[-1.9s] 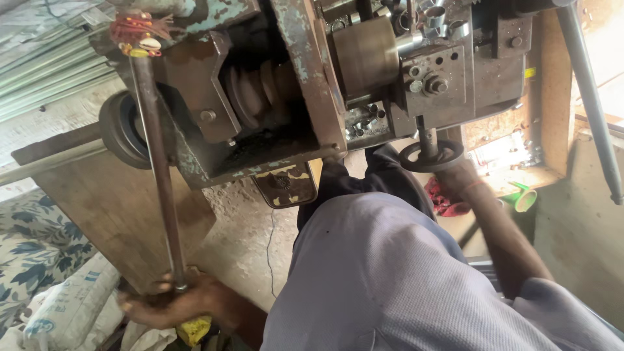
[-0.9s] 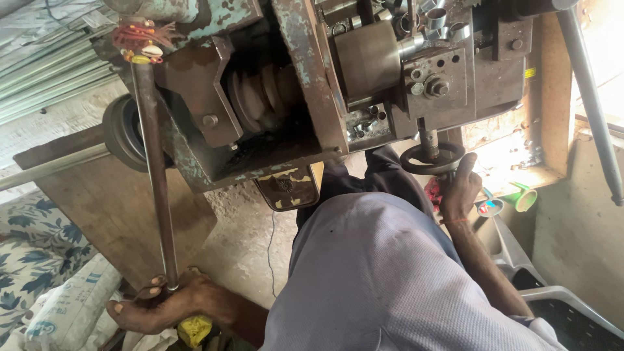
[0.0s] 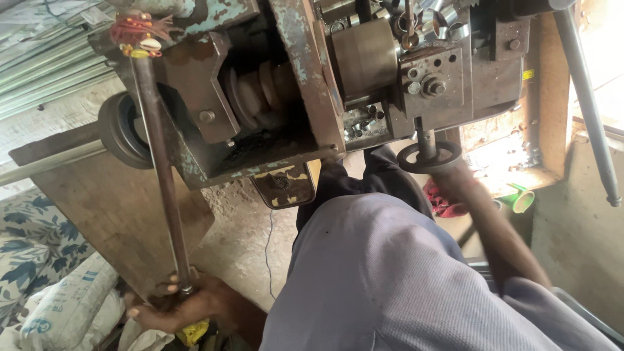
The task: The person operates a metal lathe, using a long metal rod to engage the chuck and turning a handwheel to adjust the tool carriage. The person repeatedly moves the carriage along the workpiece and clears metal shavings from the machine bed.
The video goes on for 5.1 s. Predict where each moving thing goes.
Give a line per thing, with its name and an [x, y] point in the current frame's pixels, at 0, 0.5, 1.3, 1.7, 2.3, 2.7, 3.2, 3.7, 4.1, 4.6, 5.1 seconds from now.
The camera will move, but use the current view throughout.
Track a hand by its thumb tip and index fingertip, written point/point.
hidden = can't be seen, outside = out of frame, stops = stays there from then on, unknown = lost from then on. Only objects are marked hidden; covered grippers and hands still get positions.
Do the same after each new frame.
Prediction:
left hand: [138, 302]/[122, 299] [123, 312]/[145, 294] [120, 310]/[125, 289] [115, 312]/[133, 298] [122, 312]/[122, 293] [139, 308]/[122, 306] [112, 313]/[124, 296] [116, 313]/[125, 294] [121, 308]/[122, 289] [118, 308]/[119, 288] [131, 312]/[150, 291]
right hand: [436, 177]/[423, 161] [398, 163]/[401, 163] [465, 155]/[436, 171] [479, 149]/[444, 166] [432, 188]/[424, 176] [427, 163]/[426, 153] [410, 164]/[409, 158] [469, 155]/[436, 166] [430, 160]/[424, 171] [412, 182]/[407, 174] [402, 171]/[401, 162]

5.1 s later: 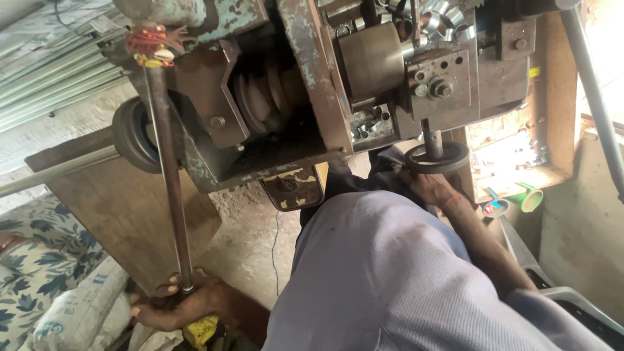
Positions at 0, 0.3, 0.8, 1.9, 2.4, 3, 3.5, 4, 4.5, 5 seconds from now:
long metal chuck lever: [170, 174] [179, 179] [183, 177] [168, 183] [162, 176] [165, 177] [167, 176] [168, 177] [171, 173] [183, 174]
left hand: [135, 310]/[154, 289] [184, 280]/[152, 303] [182, 290]/[158, 299] [166, 286]/[134, 313] [117, 314]/[127, 292] [155, 281]/[124, 299] [157, 278]/[124, 302] [161, 284]/[129, 308] [159, 297]/[133, 309] [191, 290]/[170, 309]
right hand: [405, 174]/[403, 165] [441, 173]/[441, 158] [407, 169]/[407, 161] [401, 174]/[405, 172] [446, 169]/[441, 161] [409, 179]/[407, 175] [481, 166]/[441, 174] [471, 163]/[444, 181] [422, 189]/[422, 188] [422, 168]/[423, 160]

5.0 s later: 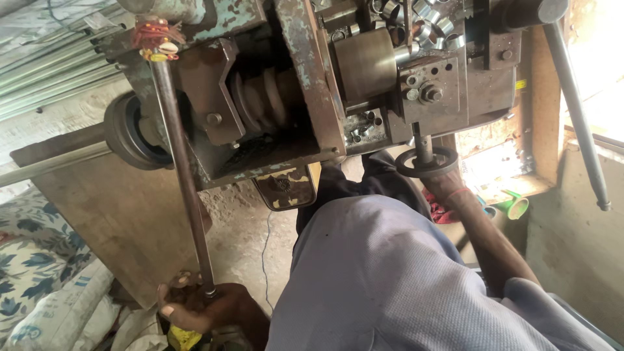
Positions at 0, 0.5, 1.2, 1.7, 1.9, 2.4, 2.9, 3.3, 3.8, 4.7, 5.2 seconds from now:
long metal chuck lever: [183, 172] [177, 174] [163, 176] [170, 173] [168, 174] [283, 122] [278, 125] [182, 180] [186, 184] [167, 180] [172, 181]
black handwheel: [426, 162] [430, 165] [428, 164] [434, 165] [432, 163] [485, 233] [469, 215] [427, 172] [432, 169] [432, 167] [437, 166]
left hand: [189, 288]/[169, 306] [163, 280]/[128, 312] [143, 285]/[110, 310] [146, 286]/[122, 298] [147, 282]/[121, 296] [174, 215]/[186, 210] [188, 232]/[196, 220] [162, 288]/[141, 301] [167, 296]/[147, 300] [116, 313]/[134, 292] [149, 286]/[125, 299]
right hand: [417, 170]/[418, 163] [401, 171]/[400, 166] [401, 177]/[401, 168] [477, 164]/[440, 173] [481, 160]/[443, 175] [446, 228]/[449, 234] [456, 215]/[450, 207] [405, 175]/[410, 170] [414, 172]/[418, 170] [440, 182]/[431, 167] [458, 170]/[426, 189]

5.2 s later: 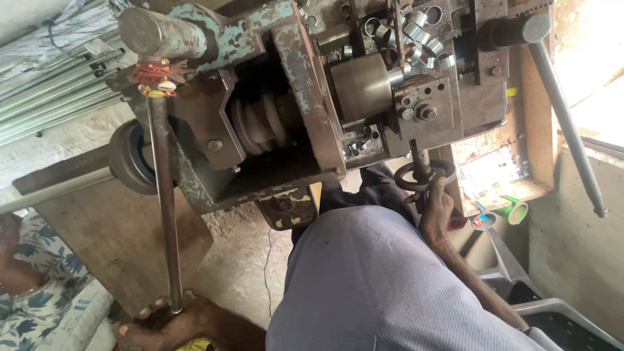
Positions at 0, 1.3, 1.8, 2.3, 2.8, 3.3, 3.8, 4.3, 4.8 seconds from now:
left hand: [144, 306]/[120, 320] [151, 305]/[124, 327] [152, 302]/[115, 324] [175, 305]/[153, 332] [127, 336]/outside [116, 345]/[115, 339] [152, 304]/[121, 331] [142, 310]/[123, 324] [113, 345]/[119, 317]
right hand: [445, 178]/[415, 197] [424, 186]/[419, 188] [401, 194]/[396, 191] [406, 179]/[406, 176] [386, 191]/[389, 196] [398, 191]/[395, 180] [450, 176]/[424, 192] [457, 170]/[431, 173] [387, 181]/[389, 182]

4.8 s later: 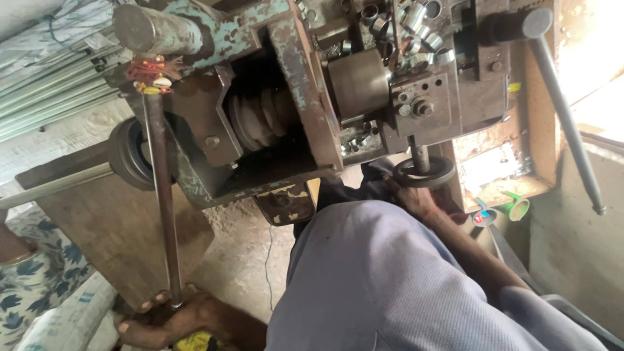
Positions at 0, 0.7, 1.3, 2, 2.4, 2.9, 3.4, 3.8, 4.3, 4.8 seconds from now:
long metal chuck lever: [164, 195] [179, 190] [167, 185] [152, 199] [157, 196] [162, 195] [159, 192] stops
left hand: [121, 333]/[127, 306] [183, 303]/[155, 323] [128, 329]/[130, 304] [110, 328]/[121, 313] [111, 328]/[128, 313] [116, 325]/[131, 306] [117, 326]/[123, 306] [114, 328]/[118, 308] [115, 329]/[121, 311] [105, 339]/[112, 309]
right hand: [393, 176]/[395, 177] [446, 176]/[442, 161] [441, 167]/[438, 157] [389, 182]/[385, 185] [436, 173]/[429, 173] [435, 178]/[413, 192] [448, 174]/[424, 189] [451, 171]/[429, 182] [460, 164]/[437, 177] [432, 175]/[428, 177]

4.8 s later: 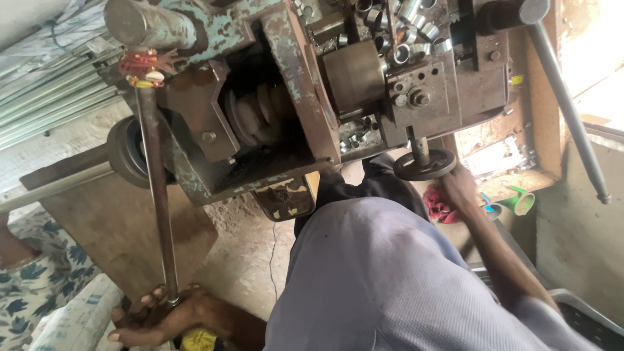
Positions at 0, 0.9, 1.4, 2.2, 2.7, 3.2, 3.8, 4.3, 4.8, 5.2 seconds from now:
long metal chuck lever: [159, 190] [171, 187] [164, 191] [165, 193] [164, 189] [165, 189] [164, 192] [175, 192] stops
left hand: [111, 335]/[118, 306] [129, 331]/[132, 305] [126, 322]/[133, 313] [151, 299]/[129, 315] [129, 318]/[119, 308] [129, 315]/[119, 307] [115, 333]/[118, 307] [170, 300]/[148, 341] [164, 326]/[142, 332] [181, 300]/[155, 330]
right hand: [436, 169]/[432, 171] [400, 174]/[400, 170] [394, 177]/[399, 179] [437, 174]/[415, 183] [459, 165]/[437, 165] [463, 159]/[441, 162] [413, 169]/[414, 167] [435, 172]/[433, 167] [408, 170]/[407, 165] [404, 169]/[412, 159]

